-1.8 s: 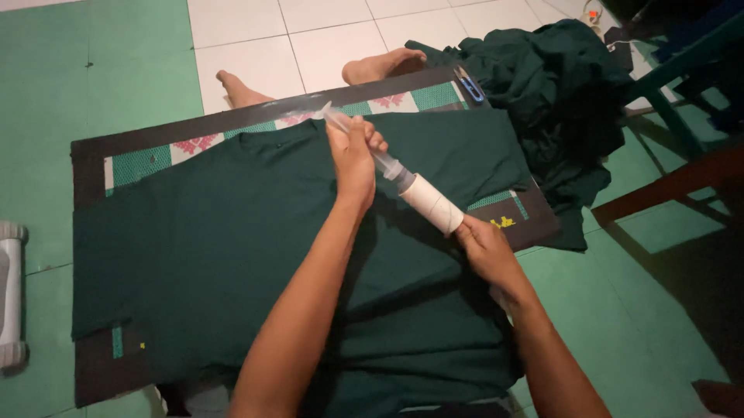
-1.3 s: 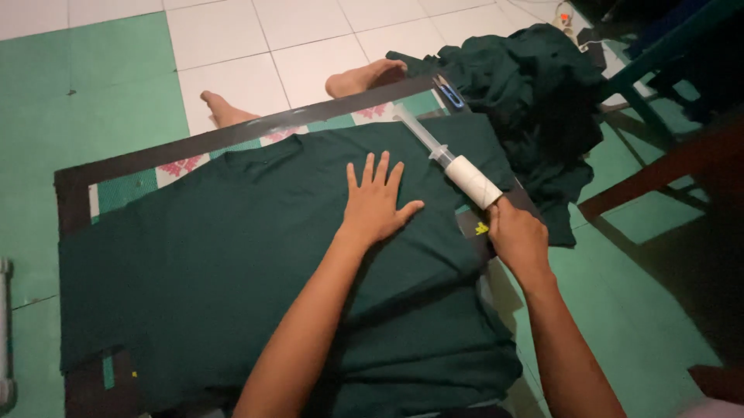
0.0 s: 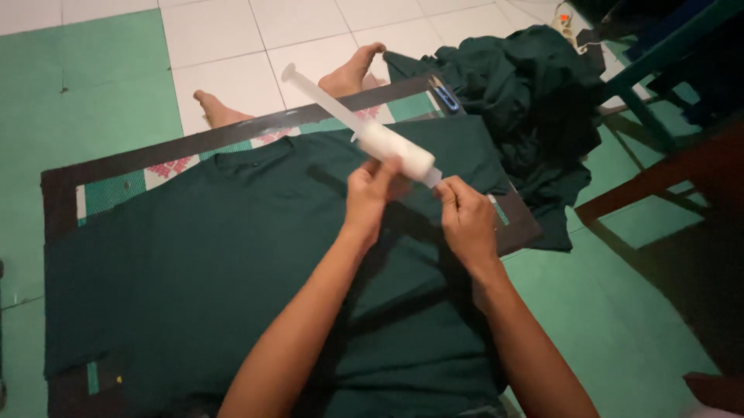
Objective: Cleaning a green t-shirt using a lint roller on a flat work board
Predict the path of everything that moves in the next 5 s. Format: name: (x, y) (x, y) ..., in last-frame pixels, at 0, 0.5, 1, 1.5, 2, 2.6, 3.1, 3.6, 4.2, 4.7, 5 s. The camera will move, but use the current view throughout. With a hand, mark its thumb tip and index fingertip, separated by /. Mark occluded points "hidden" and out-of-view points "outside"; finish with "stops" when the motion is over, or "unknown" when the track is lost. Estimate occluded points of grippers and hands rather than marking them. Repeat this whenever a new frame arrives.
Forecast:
lint roller with clear syringe-like handle: (372, 136) (384, 144) (412, 161) (431, 164) (429, 133) (442, 164) (467, 89) (357, 204) (341, 110) (316, 194) (301, 137)
left hand: (403, 163)/(401, 162) (414, 165)/(409, 161) (436, 198)/(412, 170) (443, 243)/(434, 202) (456, 264)/(462, 209) (455, 265)/(458, 208) (459, 272)/(449, 204) (436, 306)/(424, 242) (435, 293)/(424, 245) (384, 300)/(366, 252) (384, 300)/(368, 254)
right hand: (441, 184)/(437, 197) (447, 201)/(438, 178) (470, 186)/(471, 164) (486, 178)/(485, 155) (480, 145)/(478, 127) (496, 176)/(497, 156) (508, 132)/(512, 112) (416, 196)/(407, 183) (398, 127)/(391, 111) (374, 190)/(368, 177) (354, 143)/(350, 127)

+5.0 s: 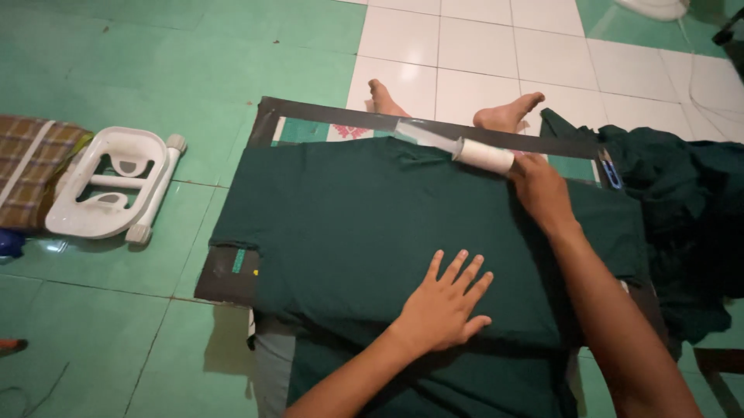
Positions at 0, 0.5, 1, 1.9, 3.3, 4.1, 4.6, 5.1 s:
lint roller with clear syringe-like handle: (463, 150) (429, 152) (335, 196) (343, 122) (222, 194) (286, 123) (532, 189) (552, 241)
left hand: (490, 322)/(492, 275) (436, 287)/(436, 282) (285, 250)/(239, 216) (277, 245)/(227, 214) (233, 235)/(202, 219) (233, 236)/(202, 218) (264, 247)/(255, 249) (283, 275)/(267, 257)
right hand: (510, 174)/(512, 159) (483, 187)/(485, 169) (395, 210)/(392, 192) (395, 145)/(394, 130) (285, 201)/(284, 190) (344, 153)/(344, 135) (562, 244)/(570, 240) (579, 291)/(593, 281)

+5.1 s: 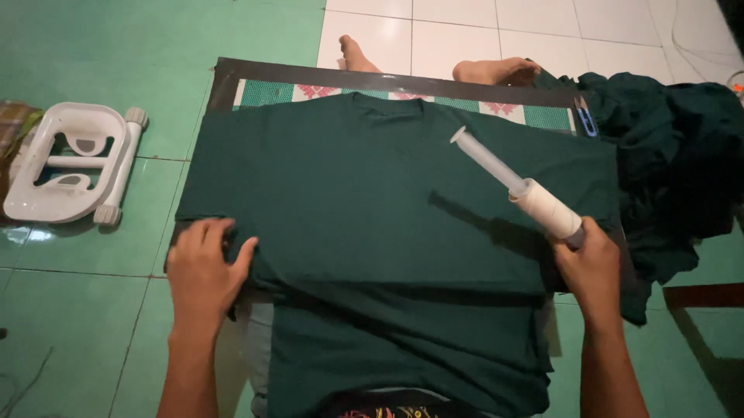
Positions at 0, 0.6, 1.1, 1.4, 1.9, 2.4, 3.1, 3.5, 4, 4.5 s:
lint roller with clear syringe-like handle: (525, 193) (495, 129) (492, 110) (490, 90) (488, 80) (494, 57) (564, 167) (559, 241) (558, 273) (554, 267)
dark green t-shirt: (398, 238) (398, 238) (398, 238) (398, 238) (398, 238) (398, 238) (398, 238) (398, 238) (387, 201) (388, 200)
left hand: (255, 245)/(236, 228) (276, 153)/(256, 125) (279, 129)/(259, 97) (281, 103)/(263, 73) (266, 73)/(261, 72) (252, 29)/(258, 34) (240, 212)/(224, 239) (246, 283)/(229, 314) (254, 283)/(239, 289) (244, 294)/(233, 288)
right hand: (552, 240)/(566, 229) (536, 167)/(542, 144) (528, 144)/(535, 125) (521, 124)/(530, 109) (535, 106)/(533, 97) (538, 88)/(536, 73) (559, 224)/(575, 216) (541, 288)/(555, 298) (528, 311)/(539, 308) (531, 315)/(545, 315)

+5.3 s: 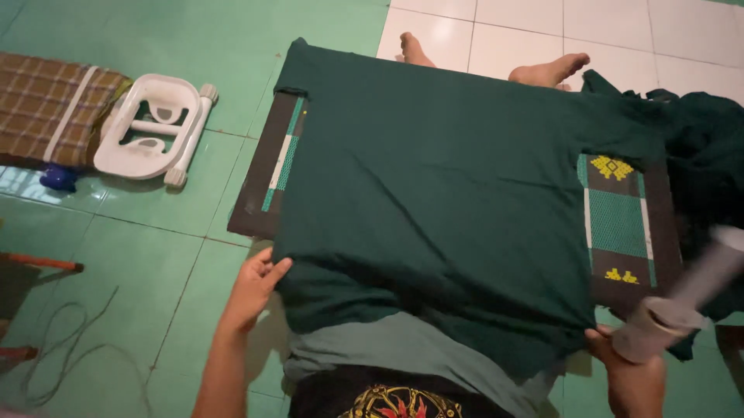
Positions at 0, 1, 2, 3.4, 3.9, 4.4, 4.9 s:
lint roller with clear syringe-like handle: (674, 311) (551, 174) (347, 138) (335, 144) (350, 176) (366, 89) (387, 198)
left hand: (289, 261)/(298, 250) (319, 167)/(315, 152) (323, 245)/(308, 214) (374, 268)/(372, 241) (397, 286)/(397, 250) (398, 289)/(396, 251) (436, 307)/(437, 273)
right hand: (591, 334)/(599, 328) (567, 193)/(578, 166) (411, 173)/(410, 157) (400, 172)/(396, 151) (411, 195)/(409, 178) (422, 112)/(426, 104) (454, 226)/(448, 202)

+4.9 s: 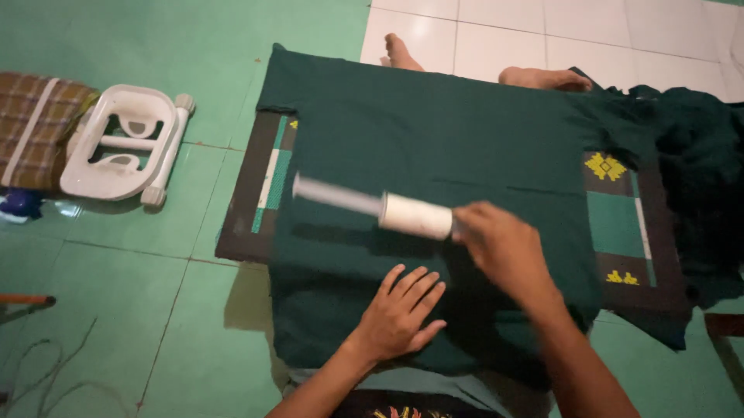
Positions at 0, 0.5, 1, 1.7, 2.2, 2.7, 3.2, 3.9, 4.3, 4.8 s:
lint roller with clear syringe-like handle: (387, 210) (394, 173) (405, 81) (356, 92) (397, 10) (465, 164) (429, 184) (447, 61) (471, 127) (477, 214)
left hand: (444, 323)/(444, 287) (442, 319)/(447, 291) (443, 318)/(445, 290) (390, 249)/(355, 197) (389, 250)/(355, 196) (443, 288)/(451, 258) (468, 321)/(504, 269) (464, 324)/(504, 273) (467, 325)/(503, 273) (488, 322)/(511, 276)
right hand: (458, 237)/(451, 212) (457, 189)/(456, 179) (470, 104)/(461, 86) (414, 108)/(412, 102) (443, 53)/(444, 38) (535, 202)/(529, 176) (494, 205)/(494, 190) (506, 82)/(500, 70) (541, 149)/(536, 131) (543, 240)/(543, 220)

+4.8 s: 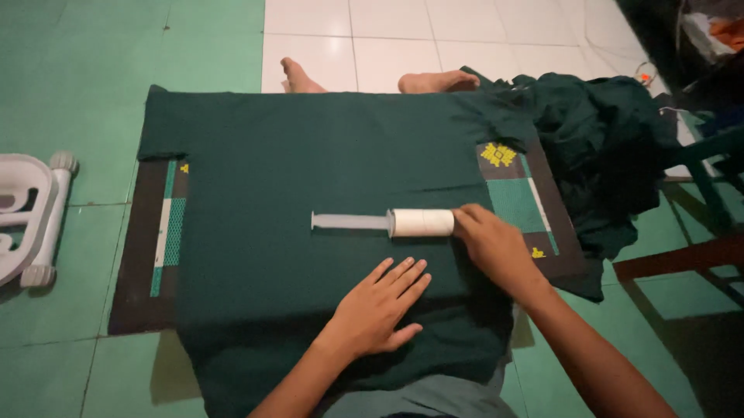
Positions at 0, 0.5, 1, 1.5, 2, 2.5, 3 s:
lint roller with clear syringe-like handle: (394, 223) (387, 116) (408, 87) (431, 218) (416, 103) (483, 51) (409, 114)
left hand: (419, 330)/(430, 279) (412, 331)/(433, 275) (423, 344)/(432, 275) (488, 344)/(491, 275) (485, 339)/(490, 272) (442, 307)/(452, 282) (279, 158)/(253, 126)
right hand: (457, 236)/(454, 217) (442, 127)/(436, 115) (466, 116)/(461, 96) (493, 229)/(488, 209) (469, 117)/(466, 111) (510, 104)/(513, 86) (450, 138)/(453, 124)

